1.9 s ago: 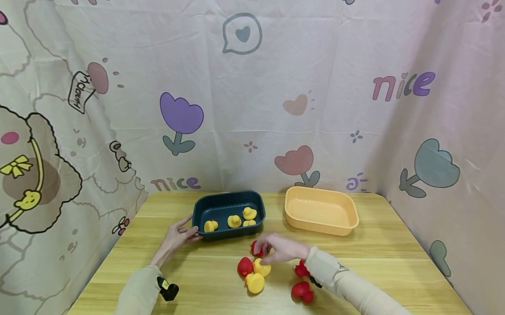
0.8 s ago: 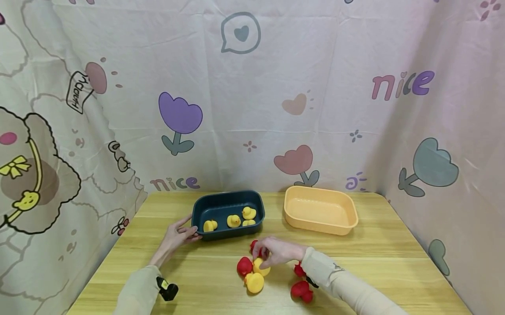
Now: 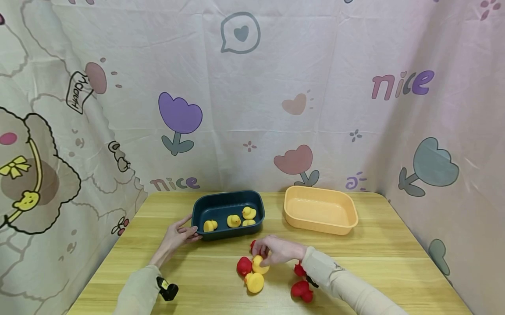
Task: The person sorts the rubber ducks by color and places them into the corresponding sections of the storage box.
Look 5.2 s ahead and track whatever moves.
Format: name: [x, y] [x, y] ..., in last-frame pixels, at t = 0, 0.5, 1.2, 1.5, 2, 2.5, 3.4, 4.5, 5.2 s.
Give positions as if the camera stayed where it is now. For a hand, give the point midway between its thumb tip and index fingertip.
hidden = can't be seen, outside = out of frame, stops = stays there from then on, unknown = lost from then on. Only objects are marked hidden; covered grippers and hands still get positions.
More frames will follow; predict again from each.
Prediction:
yellow rubber duck: [260, 264] [258, 258] [250, 245] [247, 238] [244, 226] [241, 217] [235, 207] [216, 213] [216, 213]
right hand: [251, 266] [250, 259] [243, 244] [241, 237] [238, 225] [234, 215] [229, 205] [232, 205] [241, 222]

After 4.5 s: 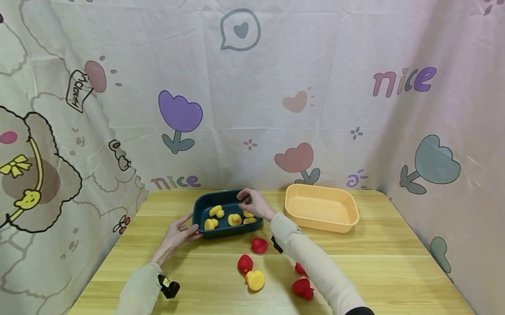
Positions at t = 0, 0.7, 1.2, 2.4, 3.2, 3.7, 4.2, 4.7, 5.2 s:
yellow rubber duck: [255, 280] [255, 280] [255, 280] [255, 280] [255, 280] [256, 279] [256, 278] [255, 274] [254, 265]
right hand: [233, 203] [242, 220] [246, 234] [251, 272] [253, 277] [253, 278] [253, 277] [253, 272] [250, 264]

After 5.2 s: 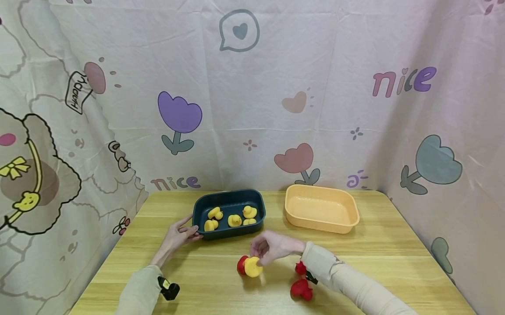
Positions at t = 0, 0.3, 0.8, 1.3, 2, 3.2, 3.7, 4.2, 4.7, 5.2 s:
yellow rubber duck: [253, 267] [250, 255] [247, 234] [244, 222] [238, 207] [236, 198] stops
right hand: [250, 265] [247, 253] [244, 232] [242, 218] [236, 204] [234, 196] [235, 194] [240, 193] [247, 195] [253, 199]

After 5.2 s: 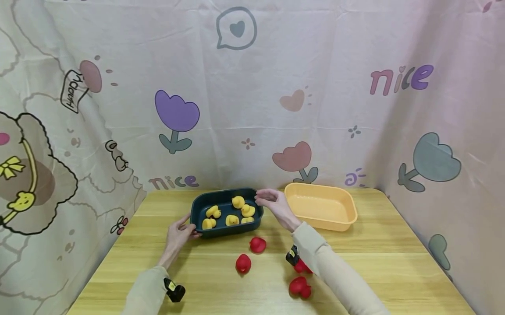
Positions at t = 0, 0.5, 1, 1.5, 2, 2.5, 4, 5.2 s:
pale orange plastic bin: [320, 207] [320, 207] [320, 207] [320, 207] [320, 207] [319, 207] [301, 210] [300, 210]
left hand: [185, 221] [180, 219] [177, 218] [174, 216] [194, 216] [206, 222] [252, 244] [254, 238]
right hand: [251, 198] [262, 206] [290, 206] [319, 206] [347, 208] [352, 215] [332, 215] [332, 215]

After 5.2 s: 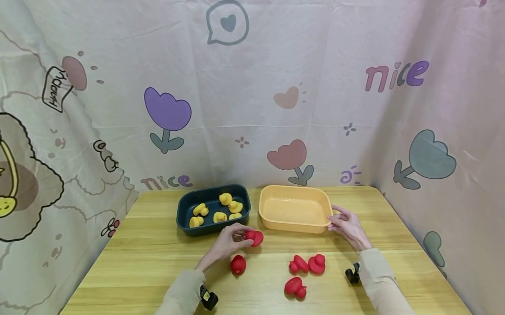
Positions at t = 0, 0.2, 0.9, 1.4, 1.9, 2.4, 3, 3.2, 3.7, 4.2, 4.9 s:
red rubber duck: [255, 238] [254, 237] [257, 230] [261, 221] [264, 212] [267, 205] [272, 202] [273, 201] [276, 202] [274, 214] [274, 214]
left hand: [248, 239] [248, 237] [250, 230] [254, 221] [258, 212] [261, 204] [266, 201] [268, 201] [270, 200] [266, 200] [260, 212]

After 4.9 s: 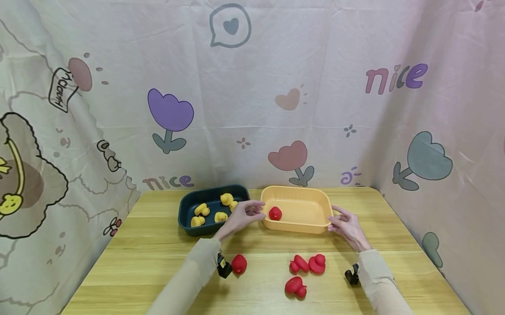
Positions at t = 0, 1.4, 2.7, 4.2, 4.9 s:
red rubber duck: [239, 264] [239, 264] [240, 264] [250, 235] [257, 216]
left hand: [261, 212] [243, 254] [239, 271] [250, 237] [258, 217]

